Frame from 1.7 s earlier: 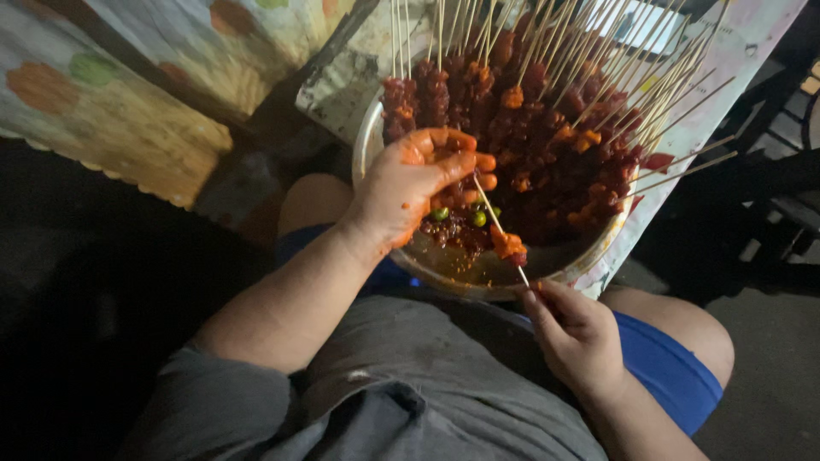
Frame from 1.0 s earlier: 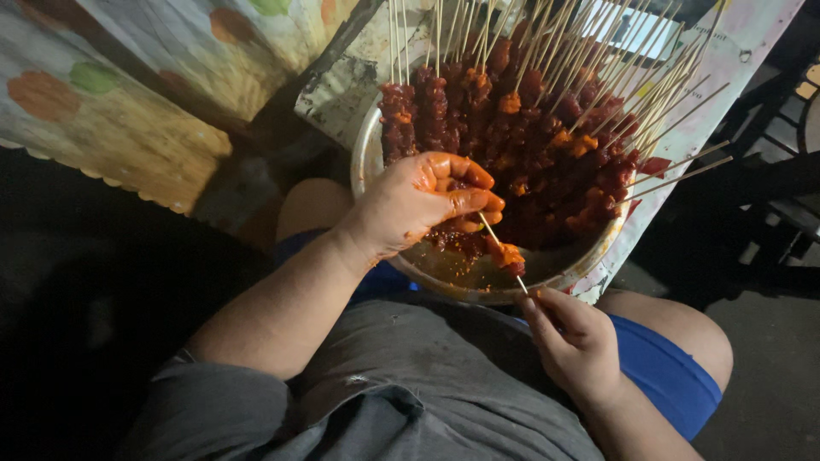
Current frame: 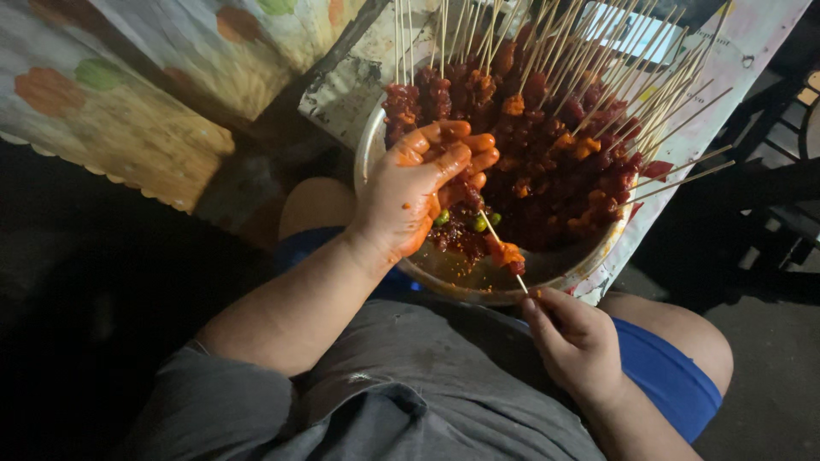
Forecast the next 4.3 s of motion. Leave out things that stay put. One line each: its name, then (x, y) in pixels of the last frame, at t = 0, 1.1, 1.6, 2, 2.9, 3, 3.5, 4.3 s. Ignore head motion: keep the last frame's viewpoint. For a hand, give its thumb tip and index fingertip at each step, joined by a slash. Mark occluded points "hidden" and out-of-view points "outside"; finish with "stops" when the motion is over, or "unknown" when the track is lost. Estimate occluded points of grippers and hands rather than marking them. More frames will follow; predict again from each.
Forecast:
bamboo skewer with marinated meat: (505, 252) (514, 252) (513, 253) (515, 255) (523, 247) (526, 245) (536, 239) (532, 241)
red marinated meat piece: (469, 195) (485, 191) (485, 201) (491, 197) (517, 229) (520, 228) (531, 220) (525, 222)
left hand: (457, 150)/(467, 130) (467, 161)/(491, 174) (473, 172)/(488, 170) (477, 171)/(497, 174) (494, 193)/(517, 177) (485, 185)/(495, 150) (458, 154)/(477, 149) (399, 198)/(401, 195)
right hand: (528, 308)/(524, 297) (533, 306)/(528, 297) (531, 306)/(531, 298) (532, 308)/(532, 300) (540, 306)/(535, 302) (540, 307)/(536, 299) (548, 305)/(545, 296) (546, 307)/(542, 295)

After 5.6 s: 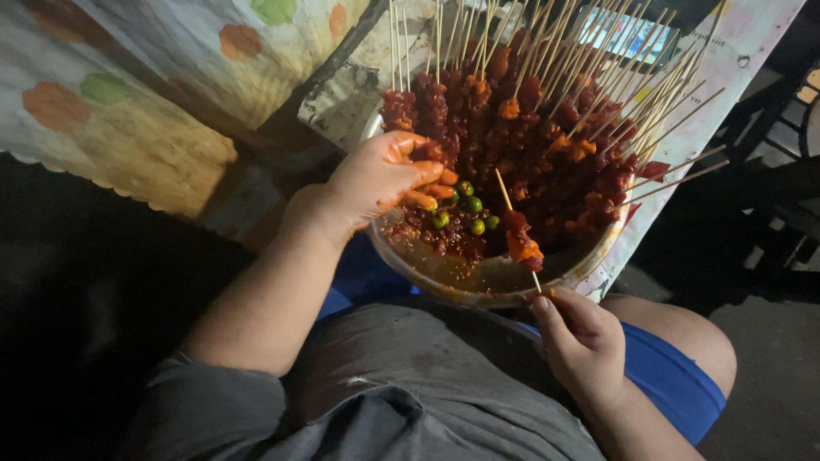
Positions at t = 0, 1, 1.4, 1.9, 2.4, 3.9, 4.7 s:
bamboo skewer with marinated meat: (521, 242) (507, 252) stops
red marinated meat piece: (515, 224) (498, 236) (499, 236) (505, 238) stops
red marinated meat piece: (433, 155) (444, 164) (450, 171) (476, 187) (483, 197) (458, 174) (482, 203)
left hand: (438, 166)/(445, 154) (467, 167)/(474, 160) (476, 179)/(485, 172) (459, 166)/(480, 172) (476, 181)/(495, 185) (457, 156)/(470, 151) (482, 193)/(494, 190)

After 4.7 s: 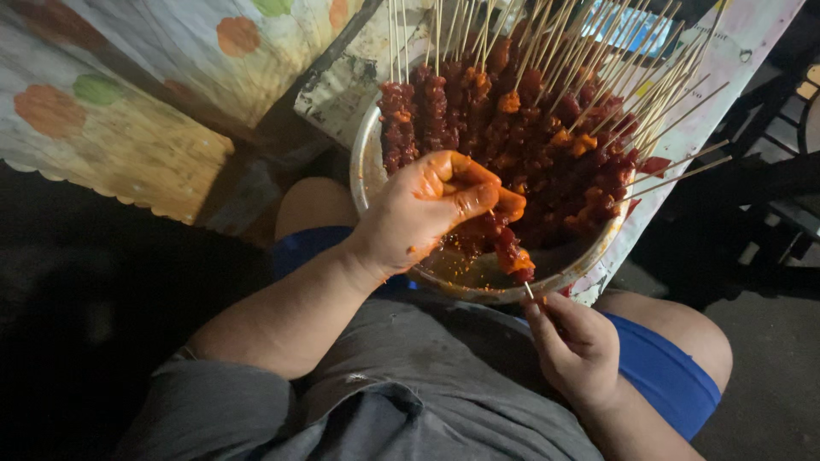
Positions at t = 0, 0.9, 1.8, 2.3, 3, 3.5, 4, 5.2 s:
bamboo skewer with marinated meat: (511, 252) (517, 223) (518, 228) (516, 244) (508, 248) (513, 248) (536, 237) (557, 233)
red marinated meat piece: (484, 201) (498, 166) (502, 167) (498, 165) (493, 191) (509, 231) (529, 206) (553, 199)
left hand: (484, 191)/(496, 189) (524, 232)/(535, 214) (530, 241)/(546, 260) (513, 218)/(540, 201) (479, 169)/(509, 161) (502, 202)/(524, 209) (418, 201)/(418, 202) (412, 192)/(407, 185)
right hand: (531, 309)/(529, 300) (536, 303)/(531, 295) (528, 305)/(523, 301) (528, 307)/(523, 304) (527, 312)/(523, 304) (529, 313)/(524, 306) (553, 308)/(548, 298) (566, 304)/(561, 294)

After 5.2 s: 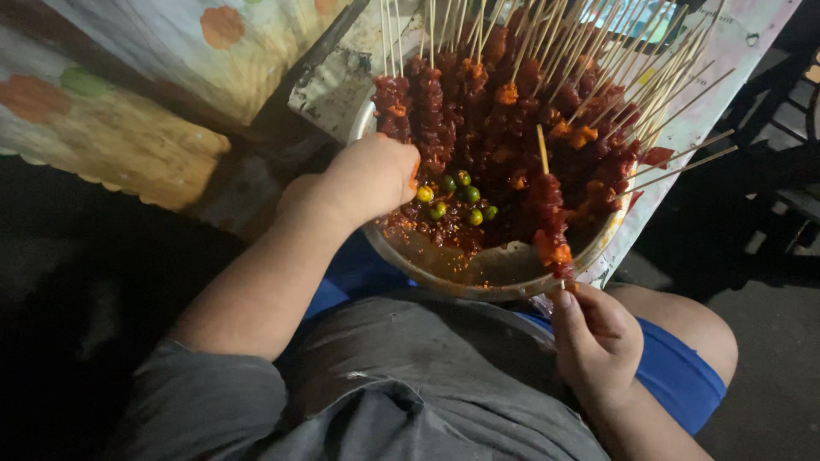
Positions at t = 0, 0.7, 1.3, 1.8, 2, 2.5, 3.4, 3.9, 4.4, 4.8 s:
bamboo skewer with marinated meat: (552, 225) (546, 228) (533, 227) (497, 241) (498, 241) (505, 238) stops
red marinated meat piece: (547, 191) (540, 195) (525, 192) hidden hidden hidden hidden hidden hidden hidden
red marinated meat piece: hidden hidden hidden (444, 159) (450, 164) (465, 171) (459, 166) (461, 169) (470, 185) (481, 198)
left hand: (405, 185)/(400, 178) (431, 212)/(434, 202) (442, 158)/(457, 149) (438, 129)/(451, 127) (446, 142)/(457, 135) (448, 148)/(474, 147) (440, 136)/(461, 138) (442, 140)/(458, 143) (456, 158)/(477, 159) (471, 173)/(492, 176)
right hand: (561, 297)/(556, 287) (558, 300)/(551, 289) (550, 299)/(544, 286) (526, 307)/(524, 298) (523, 304)/(521, 299) (528, 303)/(527, 292) (529, 307)/(526, 297) stops

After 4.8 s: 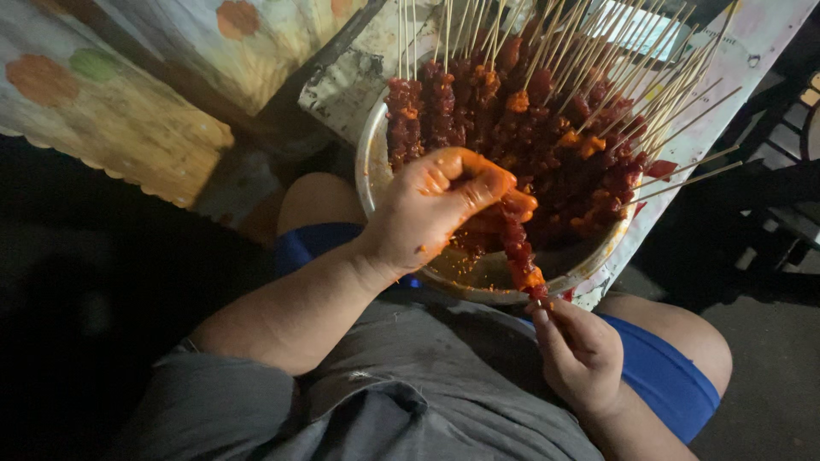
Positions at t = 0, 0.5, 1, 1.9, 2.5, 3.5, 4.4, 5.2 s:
bamboo skewer with marinated meat: (518, 246) (520, 243) (550, 227) (555, 223) (549, 223) (557, 223) stops
red marinated meat piece: (502, 202) (508, 201) (542, 174) (548, 169) (541, 170) (551, 171) stops
left hand: (494, 177)/(513, 181) (495, 173)/(511, 175) (450, 186)/(450, 184) (460, 234)/(467, 240) (465, 269)/(467, 264) (449, 265)/(446, 259) (408, 183)/(411, 184) (429, 216)/(430, 214)
right hand: (540, 314)/(540, 304) (545, 315)/(542, 304) (564, 307)/(559, 299) (568, 307)/(561, 298) (564, 306)/(559, 295) (571, 305)/(566, 293) stops

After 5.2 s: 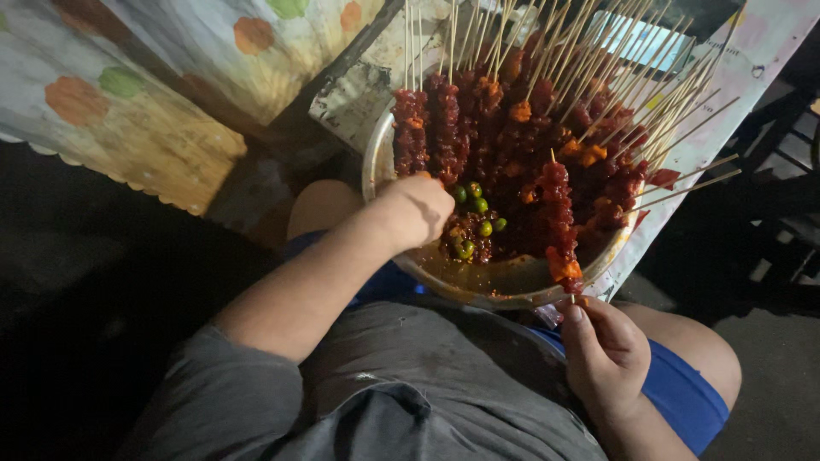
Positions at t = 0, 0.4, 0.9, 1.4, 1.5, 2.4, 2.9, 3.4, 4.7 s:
bamboo skewer with marinated meat: (561, 230) (550, 229) (511, 235) (517, 236) (517, 235) (518, 237) (523, 237) (525, 225) (577, 174)
small red marinated meat piece: hidden (472, 167) (480, 162) (498, 176) (498, 176) (504, 179) (507, 181) (509, 170) hidden
left hand: (433, 221)/(433, 219) (466, 174)/(478, 166) (469, 141)/(489, 144) (489, 161)/(506, 157) (483, 162)/(506, 160) (490, 179)/(509, 150) (515, 213)/(532, 191) (532, 259)/(547, 221) (479, 198)/(482, 170)
right hand: (574, 313)/(569, 302) (568, 311)/(562, 297) (545, 317)/(535, 308) (546, 316)/(537, 307) (547, 317)/(538, 307) (545, 318)/(537, 307) (548, 312)/(541, 303) (549, 308)/(543, 299) (698, 134)/(702, 143)

